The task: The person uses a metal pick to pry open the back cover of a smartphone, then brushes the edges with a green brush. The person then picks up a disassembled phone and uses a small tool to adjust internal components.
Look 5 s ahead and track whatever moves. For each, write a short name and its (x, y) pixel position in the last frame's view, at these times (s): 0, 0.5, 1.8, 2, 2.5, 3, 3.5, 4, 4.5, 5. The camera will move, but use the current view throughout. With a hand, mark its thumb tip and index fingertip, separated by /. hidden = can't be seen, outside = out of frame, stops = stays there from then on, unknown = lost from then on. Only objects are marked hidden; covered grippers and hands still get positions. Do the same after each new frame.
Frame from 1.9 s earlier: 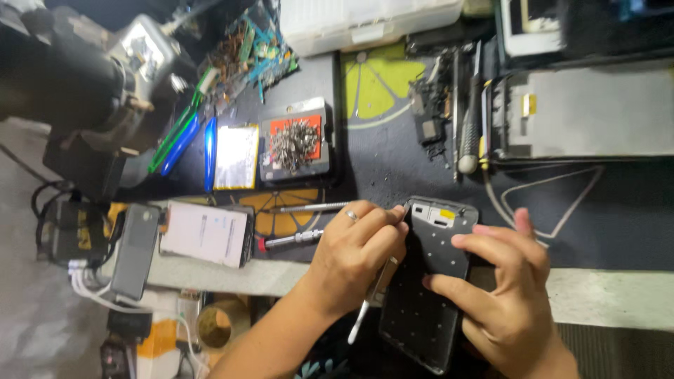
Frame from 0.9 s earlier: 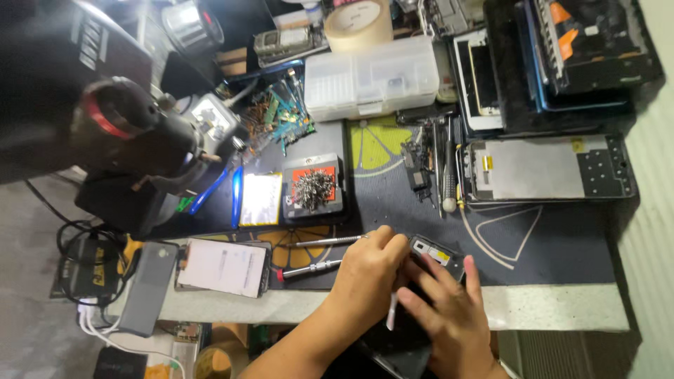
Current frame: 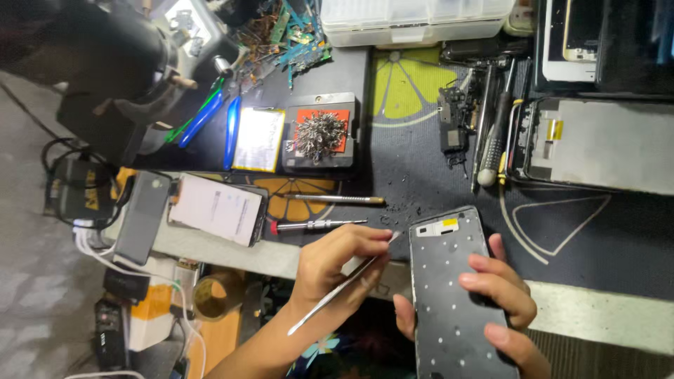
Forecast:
black phone frame with white dots: (459, 300) (449, 297) (449, 297) (450, 294) (448, 294) (451, 295) (453, 293) (494, 292) (507, 288) (509, 288)
flat metal pick: (343, 284) (366, 271) (368, 269) (372, 272) (374, 271) (363, 268) (370, 274) (368, 268) (378, 264) (381, 259)
left hand: (384, 261)/(381, 249) (407, 244)/(398, 233) (410, 235)/(399, 230) (411, 241)/(405, 233) (410, 235)/(405, 229) (408, 241)/(397, 234) (406, 244)/(402, 238) (396, 247)/(403, 236) (411, 240)/(422, 227) (412, 239)/(421, 230)
right hand: (396, 289)/(466, 288) (398, 290)/(468, 315) (397, 290)/(468, 313) (395, 294)/(468, 330) (392, 293)/(473, 331) (396, 292)/(471, 329) (398, 288)/(466, 306) (427, 283)/(527, 283) (439, 282)/(546, 282) (438, 289)/(549, 279)

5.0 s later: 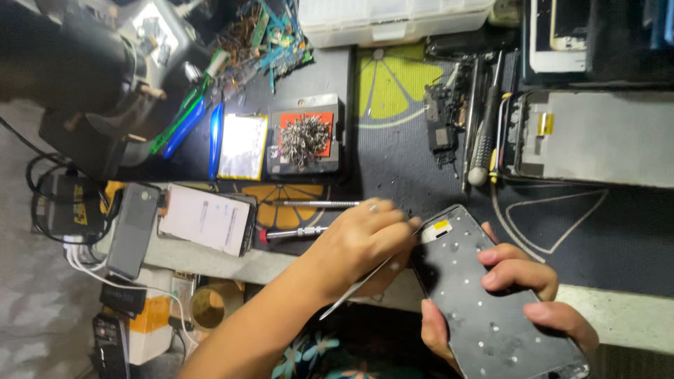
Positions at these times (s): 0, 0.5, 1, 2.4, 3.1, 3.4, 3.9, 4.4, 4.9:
black phone frame with white dots: (490, 305) (494, 309) (484, 307) (491, 305) (501, 307) (527, 310) (533, 224) (484, 214) (461, 211)
flat metal pick: (366, 277) (364, 274) (345, 291) (380, 306) (302, 225) (328, 195) (324, 192) stops
left hand: (397, 255)/(403, 246) (400, 252)/(402, 248) (391, 262)/(393, 262) (429, 290)/(413, 272) (343, 229)/(330, 222) (302, 212)/(298, 198) (282, 224)/(277, 221) (172, 137)/(170, 121) (177, 117)/(183, 102)
right hand: (421, 307)/(526, 295) (426, 304)/(535, 308) (418, 298)/(526, 304) (417, 329)/(509, 304) (456, 317)/(556, 288) (489, 330)/(607, 256) (643, 238)/(535, 123) (651, 161)/(455, 122) (600, 134)/(484, 68)

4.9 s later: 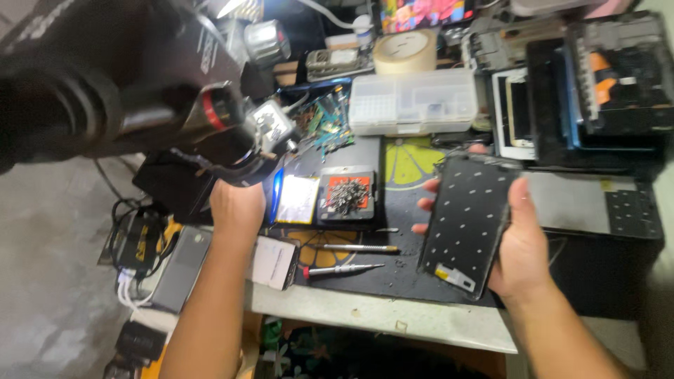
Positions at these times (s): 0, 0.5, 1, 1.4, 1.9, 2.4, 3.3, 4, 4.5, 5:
black phone frame with white dots: (468, 225) (452, 239) (452, 247) (454, 266) (465, 271) (480, 276) (477, 254) (478, 236) (548, 203) (548, 203)
green toothbrush: hidden hidden (266, 200) (415, 221) (418, 227) (410, 196) (436, 193) (417, 231) (429, 248) (418, 244)
left hand: (258, 171)/(264, 161) (259, 163)/(260, 156) (263, 235)/(260, 213) (393, 270)/(405, 237) (396, 277)/(401, 252) (411, 224)/(413, 210) (428, 219)/(414, 207) (397, 264)/(419, 222) (414, 283)/(433, 246) (401, 267)/(423, 231)
right hand: (530, 179)/(472, 151) (499, 181)/(437, 171) (481, 190)/(437, 175) (468, 194)/(420, 217) (479, 190)/(419, 223) (481, 195)/(420, 203) (510, 185)/(445, 200) (533, 177)/(453, 181) (640, 194)/(540, 152) (645, 209)/(600, 147)

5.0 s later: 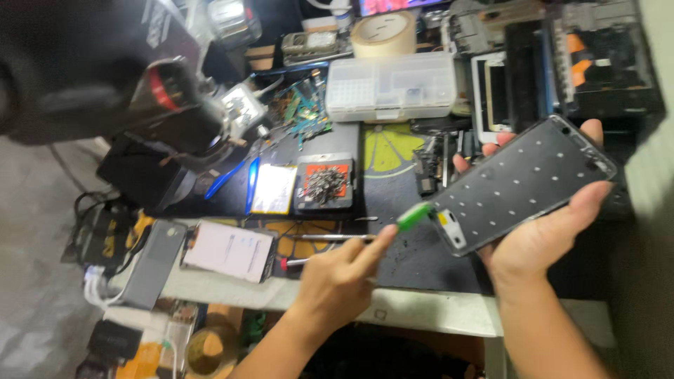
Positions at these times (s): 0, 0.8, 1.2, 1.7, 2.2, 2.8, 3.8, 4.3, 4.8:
black phone frame with white dots: (521, 186) (537, 179) (528, 179) (535, 176) (524, 191) (448, 207) (569, 198) (530, 171) (520, 175)
green toothbrush: (393, 232) (417, 258) (400, 220) (393, 224) (416, 253) (406, 278) (362, 259) (317, 261) (326, 255)
silver screwdriver with red cap: (298, 262) (298, 262) (298, 262) (298, 262) (298, 262) (298, 262) (298, 262) (298, 262) (321, 243)
left hand: (376, 255)/(398, 218) (382, 273)/(402, 239) (384, 265)/(409, 228) (388, 250)/(408, 212) (374, 259)/(398, 227) (373, 275)/(382, 261) (375, 237)/(380, 221) (321, 260)/(325, 243) (297, 270)/(312, 241)
right hand: (614, 190)/(573, 127) (634, 203)/(607, 137) (633, 197)/(590, 138) (633, 205)/(599, 140) (631, 194)/(581, 136) (455, 182)/(471, 136) (548, 218)/(536, 204) (529, 198)/(530, 195) (425, 258)/(427, 234)

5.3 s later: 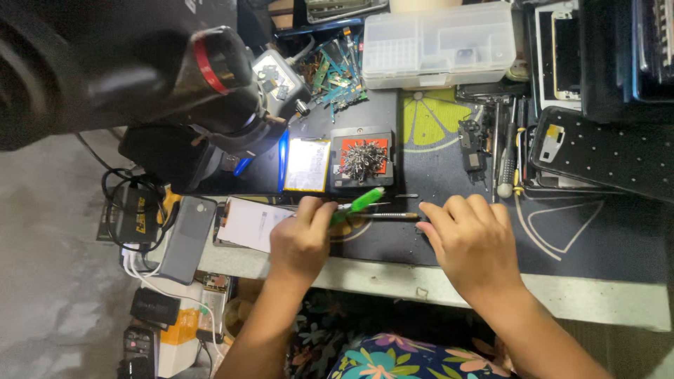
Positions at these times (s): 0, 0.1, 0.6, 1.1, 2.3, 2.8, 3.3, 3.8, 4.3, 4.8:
green toothbrush: (345, 212) (350, 206) (353, 208) (391, 197) (414, 244) (395, 247) (380, 247) (366, 252) (370, 261) (417, 265)
slim metal tool with brass end: (379, 215) (373, 211) (352, 207) stops
left hand: (321, 217)/(332, 202) (325, 217)/(335, 201) (328, 222)/(336, 205) (367, 237)/(391, 194) (398, 283)/(419, 254) (376, 284)/(399, 260) (360, 273)/(382, 251) (363, 280)/(363, 259) (371, 281)/(366, 280) (388, 277)/(402, 259)
right hand: (421, 227)/(423, 208) (413, 220)/(415, 209) (411, 207)/(407, 191) (485, 223)/(492, 197) (496, 245)/(481, 225) (469, 255)/(471, 242) (429, 275)/(434, 267) (413, 269)/(413, 263) (435, 226)/(447, 218) (425, 217)/(445, 216)

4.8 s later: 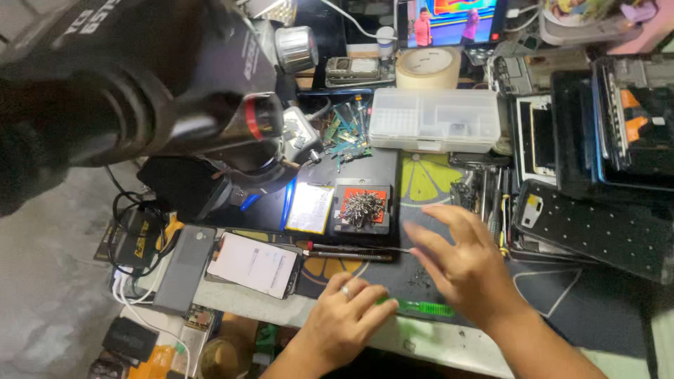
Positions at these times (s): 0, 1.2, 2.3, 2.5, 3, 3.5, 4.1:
green toothbrush: (405, 306) (390, 294) (397, 298) (398, 299) (395, 299) (398, 304) (370, 289)
disassembled phone with orange tab: (645, 116) (651, 94) (627, 108) (621, 112) (622, 103) (588, 174) (488, 262)
left hand: (379, 316)/(392, 299) (381, 295)/(375, 288) (382, 301)/(380, 290) (382, 304)/(379, 291) (381, 300)/(377, 291) (368, 308)/(388, 291) (414, 314)/(412, 290)
right hand: (415, 262)/(432, 263) (594, 149)/(639, 134) (586, 71)/(612, 46) (586, 66)/(611, 49) (606, 39)/(635, 34) (624, 48)/(630, 72) (564, 221)/(535, 242)

